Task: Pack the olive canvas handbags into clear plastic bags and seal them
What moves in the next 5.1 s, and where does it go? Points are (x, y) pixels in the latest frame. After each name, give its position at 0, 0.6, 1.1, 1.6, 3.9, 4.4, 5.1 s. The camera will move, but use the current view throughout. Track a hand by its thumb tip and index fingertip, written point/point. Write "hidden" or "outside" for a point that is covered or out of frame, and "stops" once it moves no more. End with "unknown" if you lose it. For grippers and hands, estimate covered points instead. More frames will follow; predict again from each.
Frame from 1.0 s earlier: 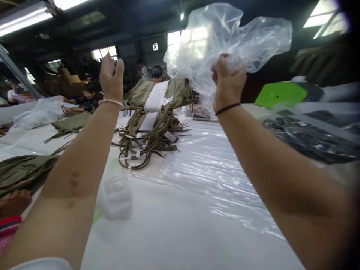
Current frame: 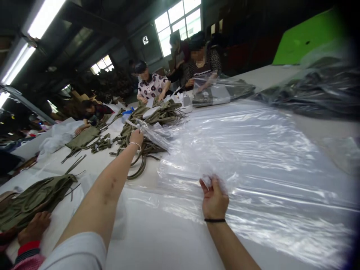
olive canvas handbag: (147, 131) (122, 189) outside outside outside outside outside
clear plastic bag: (194, 157) (319, 82) hidden (215, 243) (190, 123) (211, 146) (211, 146)
left hand: (141, 132)/(142, 134) (82, 119)/(103, 146) unknown

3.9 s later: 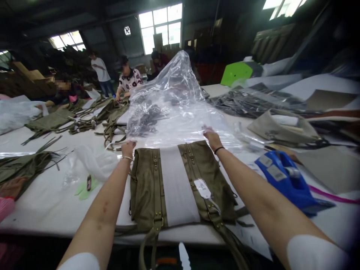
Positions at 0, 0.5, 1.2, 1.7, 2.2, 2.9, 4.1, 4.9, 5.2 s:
olive canvas handbag: (177, 185) (177, 185) (176, 185) (180, 185) (183, 189) (171, 187) (181, 183) (181, 179) (181, 179)
clear plastic bag: (172, 109) (183, 127) stops

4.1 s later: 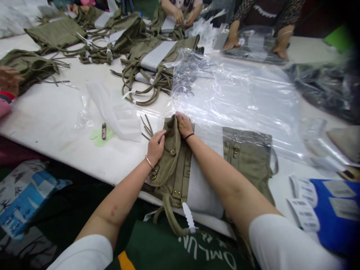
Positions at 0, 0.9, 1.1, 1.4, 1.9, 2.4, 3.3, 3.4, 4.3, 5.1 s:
small white packet: hidden hidden hidden hidden hidden hidden hidden hidden (299, 237) (249, 184)
left hand: (165, 136)/(168, 130) (165, 162)/(167, 161) (165, 168)/(163, 174) (167, 165)/(166, 160) (172, 141)/(170, 129) stops
right hand: (175, 114)/(170, 115) (168, 110)/(170, 117) (168, 110)/(171, 117) (168, 111)/(171, 115) (180, 118)/(178, 115) (278, 169)/(272, 165) (262, 193)/(259, 179) (247, 195)/(251, 182) (305, 243)/(306, 226) (255, 186)/(250, 174)

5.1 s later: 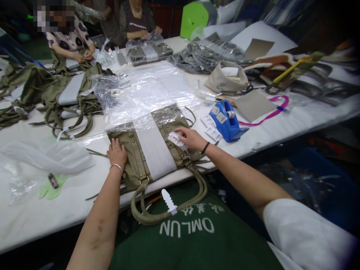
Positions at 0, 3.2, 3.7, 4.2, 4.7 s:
olive canvas handbag: (153, 148) (149, 127) (156, 127) (157, 123) (153, 143)
clear plastic bag: (146, 94) (150, 102) (151, 94) (164, 125) (166, 162)
small white packet: (176, 139) hidden hidden hidden (184, 147)
left hand: (123, 146)/(117, 139) (34, 169)/(36, 154) outside outside (93, 205)/(94, 189)
right hand: (178, 138)/(174, 133) (248, 90)/(230, 89) unknown

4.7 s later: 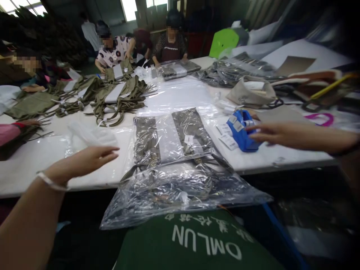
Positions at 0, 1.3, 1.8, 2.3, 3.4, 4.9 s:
clear plastic bag: (177, 167) (177, 167) (177, 167) (177, 167) (165, 152) (174, 150)
left hand: (119, 158)/(121, 151) (148, 129)/(142, 124) (147, 132)/(143, 125) (158, 173)/(161, 171) (151, 177)/(157, 178) (135, 141)/(139, 144)
right hand: (238, 123)/(240, 117) (185, 119)/(188, 112) (182, 121)/(184, 114) (186, 133)/(184, 132) unknown

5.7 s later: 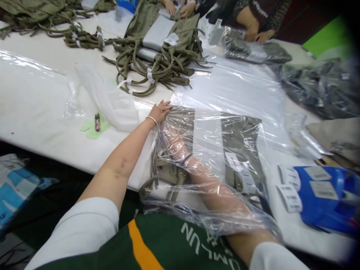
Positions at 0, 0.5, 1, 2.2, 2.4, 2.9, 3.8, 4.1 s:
olive canvas handbag: (208, 150) (205, 151) (204, 151) (220, 162) stops
clear plastic bag: (207, 171) (202, 173) (200, 178) (237, 206) stops
barcode label sheet: (290, 198) (290, 198) (290, 198) (292, 195) (292, 201) (283, 203) (234, 214) (224, 208)
left hand: (168, 111)/(173, 106) (168, 110)/(173, 106) (182, 121)/(177, 110) unknown
right hand: (164, 136)/(163, 127) (151, 149)/(154, 134) (146, 162)/(144, 144) (293, 203)/(302, 202) (299, 206)/(300, 208) (304, 224)/(283, 210) (248, 239)/(245, 212) (235, 230)/(234, 221)

